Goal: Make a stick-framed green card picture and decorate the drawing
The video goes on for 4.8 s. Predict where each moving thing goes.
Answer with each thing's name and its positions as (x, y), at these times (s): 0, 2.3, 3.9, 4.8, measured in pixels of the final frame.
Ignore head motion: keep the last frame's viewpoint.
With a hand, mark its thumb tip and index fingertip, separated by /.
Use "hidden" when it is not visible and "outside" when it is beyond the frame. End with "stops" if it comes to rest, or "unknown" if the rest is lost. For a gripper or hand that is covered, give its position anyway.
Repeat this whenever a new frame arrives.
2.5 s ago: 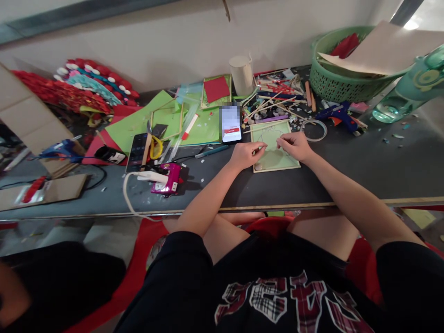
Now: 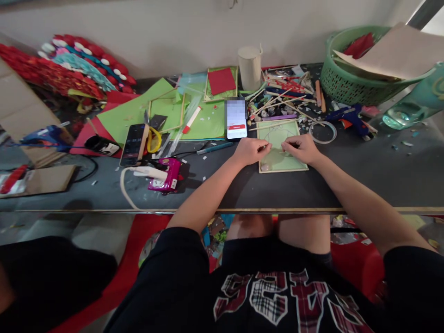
right hand: (282, 144)/(285, 153) (287, 143)/(289, 152) (240, 150)/(245, 129) (247, 143)/(253, 126)

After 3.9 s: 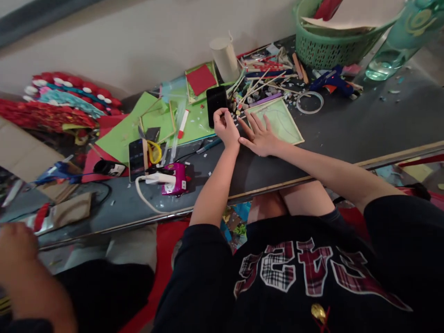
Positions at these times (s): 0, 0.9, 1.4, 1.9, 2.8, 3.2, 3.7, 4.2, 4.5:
small black paper cutout: hidden hidden hidden hidden hidden (247, 101) (261, 115) stops
left hand: (241, 107)/(241, 110) (226, 103)/(229, 108) (228, 103)/(230, 108) (220, 105)/(225, 106) (224, 104)/(228, 105) (248, 109)/(244, 97) (264, 119)/(259, 116) (235, 109)/(234, 105) (237, 110)/(237, 115)
right hand: (235, 139)/(235, 119) (240, 130)/(242, 113) (299, 95)/(300, 88) (246, 104)/(242, 88) unknown

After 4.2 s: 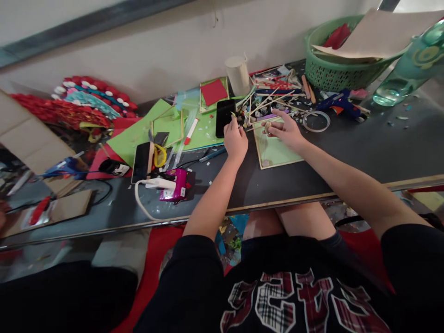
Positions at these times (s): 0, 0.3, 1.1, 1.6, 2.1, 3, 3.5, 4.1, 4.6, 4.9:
small black paper cutout: (268, 128) (266, 130) (265, 132) (266, 131) (266, 133) (273, 154) (275, 162) (275, 161) (271, 137) (269, 133)
left hand: (243, 122)/(242, 118) (245, 123)/(244, 128) (261, 130)/(260, 131) (246, 127)/(245, 130) (268, 136)/(269, 127) (260, 139)/(265, 134) (260, 139)/(265, 134) (260, 138)/(265, 134) (272, 139)/(274, 131) (271, 136)/(270, 129)
right hand: (266, 129)/(269, 112) (263, 131)/(266, 113) (261, 137)/(262, 117) (261, 132)/(263, 114) (260, 135)/(263, 115) (275, 158)/(266, 142) (275, 159)/(267, 143) (277, 167)/(269, 150) (270, 133)/(270, 124) (274, 127)/(274, 127)

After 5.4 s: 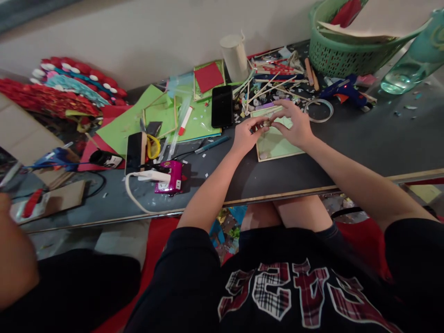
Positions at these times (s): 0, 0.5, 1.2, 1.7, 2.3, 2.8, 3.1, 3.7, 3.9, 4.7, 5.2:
right hand: (269, 124)/(269, 106) (268, 129)/(268, 107) (267, 128)/(266, 111) (268, 127)/(267, 108) (268, 128)/(266, 111) (268, 127)/(266, 111) (270, 125)/(269, 107) (271, 126)/(271, 116) stops

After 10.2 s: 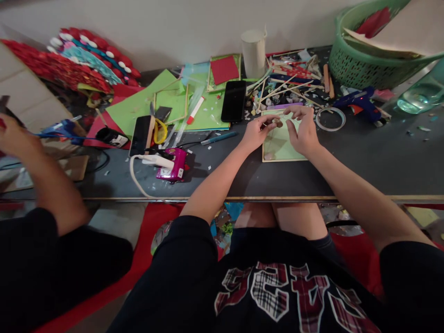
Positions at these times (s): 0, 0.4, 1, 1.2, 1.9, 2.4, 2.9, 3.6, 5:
right hand: (286, 123)/(286, 118) (278, 125)/(284, 117) (278, 124)/(282, 116) (283, 120)/(288, 106) (279, 124)/(281, 115) (280, 128)/(280, 119) (279, 124)/(281, 117) (277, 129)/(276, 120) (280, 125)/(281, 117)

